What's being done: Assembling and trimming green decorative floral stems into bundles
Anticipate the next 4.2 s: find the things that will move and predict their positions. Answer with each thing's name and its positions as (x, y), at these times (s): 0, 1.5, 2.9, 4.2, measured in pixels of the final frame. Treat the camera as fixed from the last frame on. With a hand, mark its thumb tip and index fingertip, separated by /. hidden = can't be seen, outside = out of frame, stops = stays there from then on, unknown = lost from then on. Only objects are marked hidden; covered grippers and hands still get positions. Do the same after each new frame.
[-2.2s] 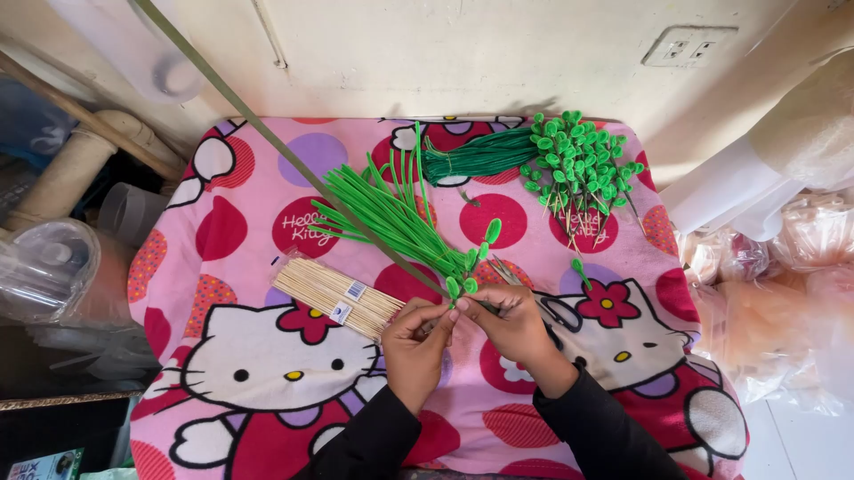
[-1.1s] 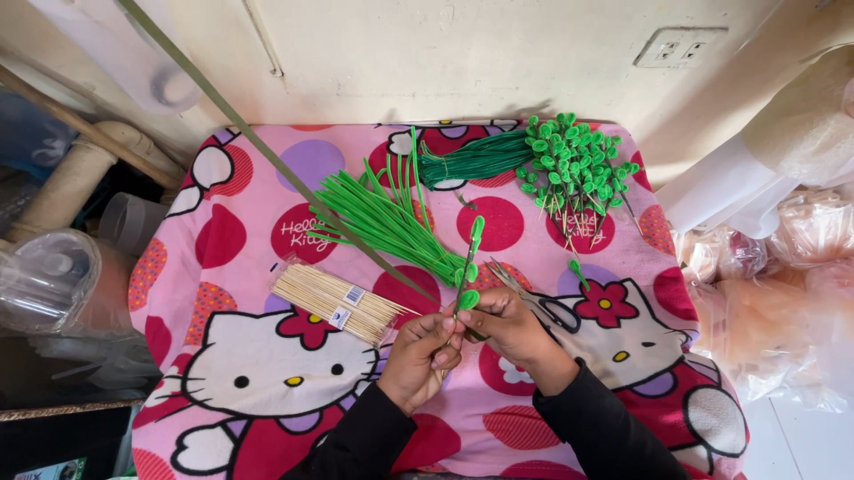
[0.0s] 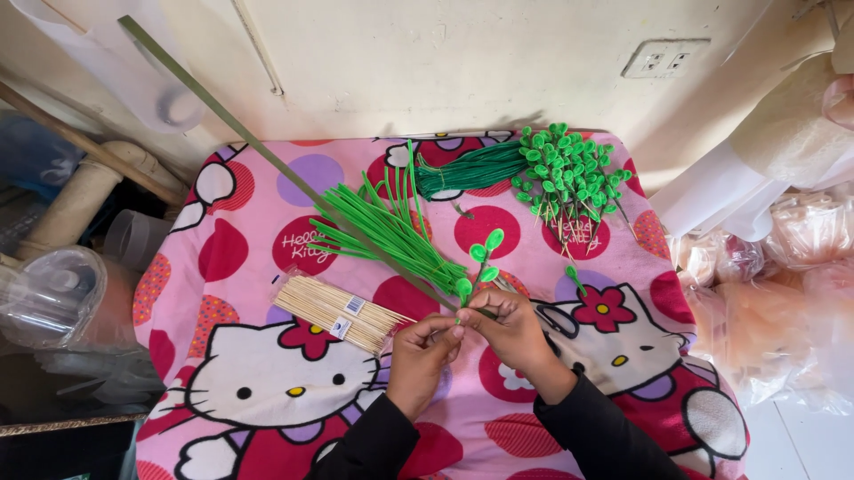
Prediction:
left hand: (462, 330)/(463, 324) (453, 327)/(457, 336) (454, 327)/(458, 341) (459, 332)/(470, 338)
right hand: (459, 313)/(469, 321) (457, 316)/(455, 326) (461, 321)/(450, 322) (464, 314)/(462, 322)

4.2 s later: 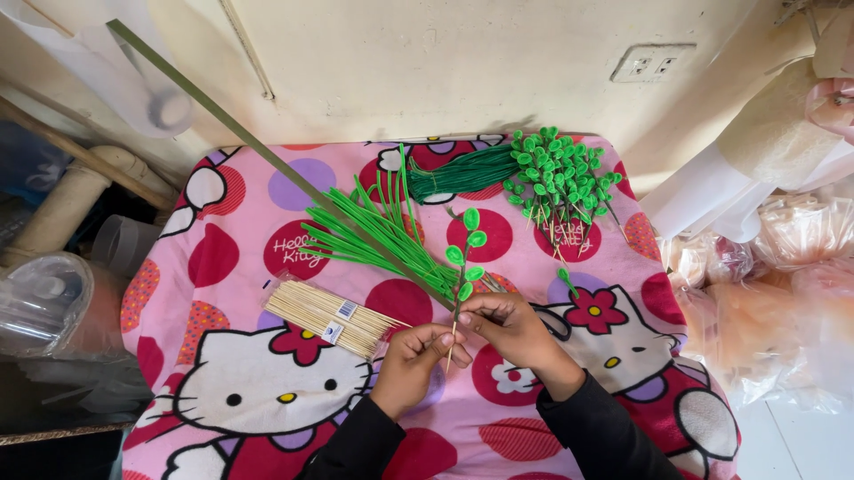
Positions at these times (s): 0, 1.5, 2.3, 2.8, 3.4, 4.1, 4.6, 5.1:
leafy green stem on skewer: (462, 277) (442, 308) (461, 284) (436, 271) (435, 269) (448, 273) (447, 278) (424, 276)
single green pipe-cleaner leaf: (564, 277) (564, 277) (564, 277) hidden hidden (469, 275) (456, 306) (449, 300)
olive green floral tape strip: (279, 167) (271, 172) (275, 170) (269, 182) (270, 177) (266, 176) (266, 186) (257, 192)
left hand: (452, 335)/(464, 340) (445, 334)/(437, 348) (455, 336)/(459, 336) (433, 320)/(442, 315) (433, 317)/(442, 314) (442, 323)/(450, 330) (454, 329)/(453, 326) (445, 324)/(447, 329)
right hand: (457, 316)/(455, 325) (438, 349)/(456, 375) (446, 310)/(449, 332) (525, 274)/(528, 257) (535, 280)/(537, 277) (468, 284)/(467, 272) (456, 311)/(451, 307) (444, 308)/(441, 305)

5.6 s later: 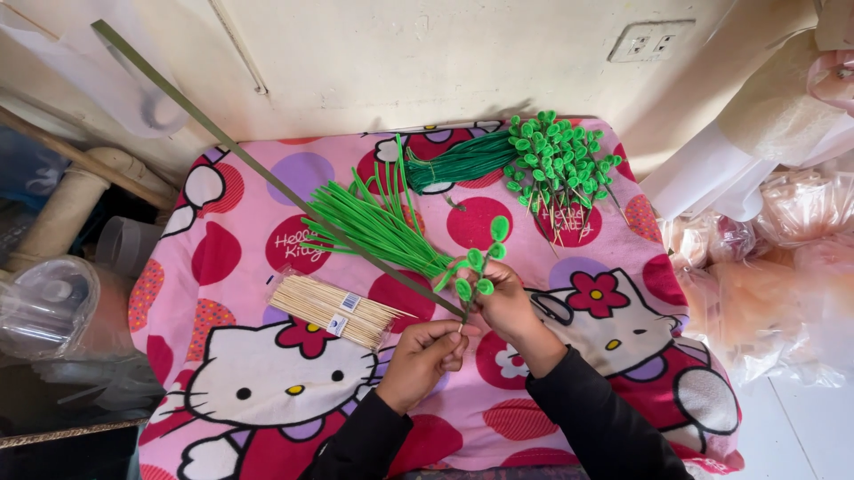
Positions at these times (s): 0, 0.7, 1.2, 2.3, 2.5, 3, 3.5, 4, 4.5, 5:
leafy green stem on skewer: (480, 273) (442, 252) (443, 254) (438, 258) (437, 259) (445, 262) (460, 271) (447, 272) (441, 269) (444, 276)
single green pipe-cleaner leaf: (483, 287) (443, 284) (443, 287) (436, 290) (435, 290) (441, 292) (452, 308) (444, 305) (435, 301) hidden
olive green floral tape strip: (276, 181) (259, 176) (268, 157) (263, 170) (262, 171) (263, 180) (276, 177) (271, 163) (275, 175) (281, 176)
left hand: (462, 336)/(479, 330) (427, 311)/(431, 300) (429, 311)/(434, 304) (430, 311)/(435, 309) (427, 311)/(433, 307) (432, 314)/(438, 310) (448, 329)/(458, 331) (451, 327)/(455, 320) (455, 327)/(460, 328) (458, 334)/(461, 335)
right hand: (456, 271)/(448, 284) (444, 285)/(453, 306) (446, 290)/(456, 304) (438, 301)/(439, 309) (444, 301)/(442, 307) (445, 306)/(451, 311) (454, 316)/(454, 324) (449, 311)/(449, 315) (436, 314)/(433, 318) (451, 318)/(444, 320)

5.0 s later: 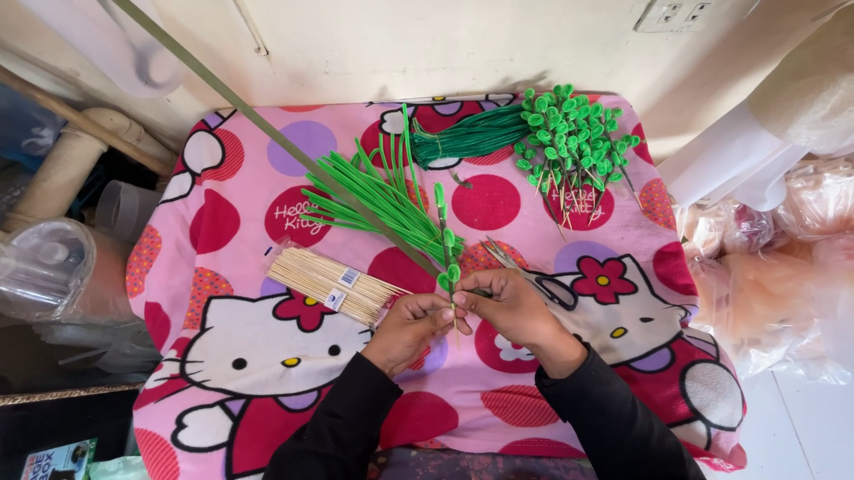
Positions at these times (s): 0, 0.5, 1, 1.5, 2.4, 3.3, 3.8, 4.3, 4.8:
leafy green stem on skewer: (447, 253) (455, 248) (454, 246) (467, 252) (453, 240) (425, 263) (427, 264) (465, 235) (452, 233)
left hand: (458, 313)/(461, 314) (457, 311)/(460, 307) (470, 310)/(472, 305) (467, 314)/(470, 306) (455, 306)/(462, 294) (445, 302)/(445, 298) (451, 300)/(447, 300) (460, 307)/(455, 292) (447, 304)/(451, 306)
right hand: (452, 296)/(445, 298) (452, 296)/(439, 301) (454, 295)/(457, 294) (456, 304)/(447, 302) (456, 301)/(448, 301) (442, 325)/(443, 327) (442, 325)/(442, 330) (445, 288)/(439, 288) (448, 288)/(457, 308)

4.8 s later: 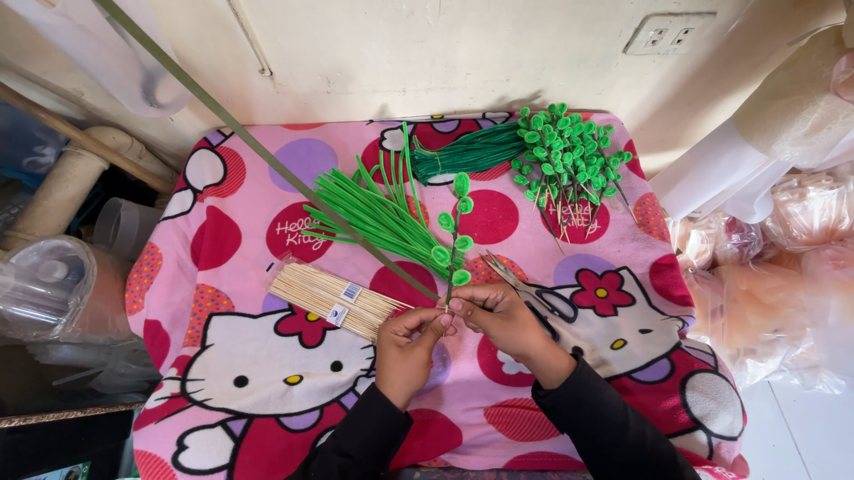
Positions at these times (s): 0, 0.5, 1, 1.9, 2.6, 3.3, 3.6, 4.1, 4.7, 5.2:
leafy green stem on skewer: (454, 248) (468, 255) (435, 274) (436, 277) (433, 274) (465, 253) (469, 246) (469, 249) (488, 257) (472, 254)
left hand: (449, 318)/(453, 320) (457, 325)/(465, 333) (447, 318)/(445, 305) (441, 319)/(439, 285) (447, 322)/(443, 282) (449, 328)/(453, 330) (449, 325)/(456, 339) (457, 340)/(462, 351) (461, 342)/(467, 359) (453, 350)/(463, 359)
right hand: (450, 302)/(460, 321) (454, 317)/(456, 330) (445, 330)/(449, 331) (440, 344)/(437, 354) (432, 344)/(437, 355) (447, 309)/(450, 328) (450, 310)/(454, 333) (461, 321)/(449, 331) (465, 327)/(462, 342) (462, 335)/(463, 325)

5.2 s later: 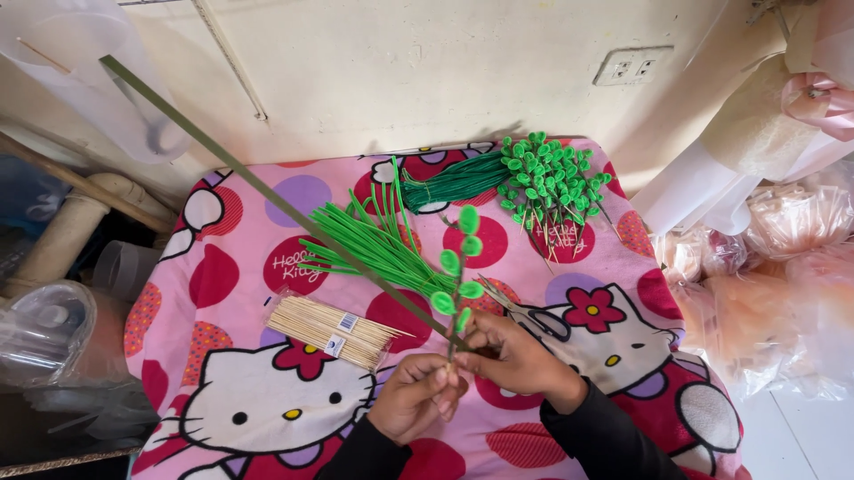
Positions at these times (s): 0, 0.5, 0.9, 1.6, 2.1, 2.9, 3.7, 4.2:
leafy green stem on skewer: (460, 280) (443, 275) (477, 285) (472, 287) (472, 286) (470, 285) (458, 288) (454, 286)
olive green floral tape strip: (276, 200) (250, 204) stops
left hand: (447, 375)/(458, 384) (436, 359)/(439, 384) (463, 369)/(472, 382) (460, 358)/(464, 358) stops
right hand: (455, 360)/(455, 350) (474, 424)/(474, 414) (462, 357)/(464, 362) (457, 351)/(462, 350) (456, 345)/(462, 349) (457, 341)/(463, 347) (453, 344)/(465, 355) (451, 345)/(462, 358)

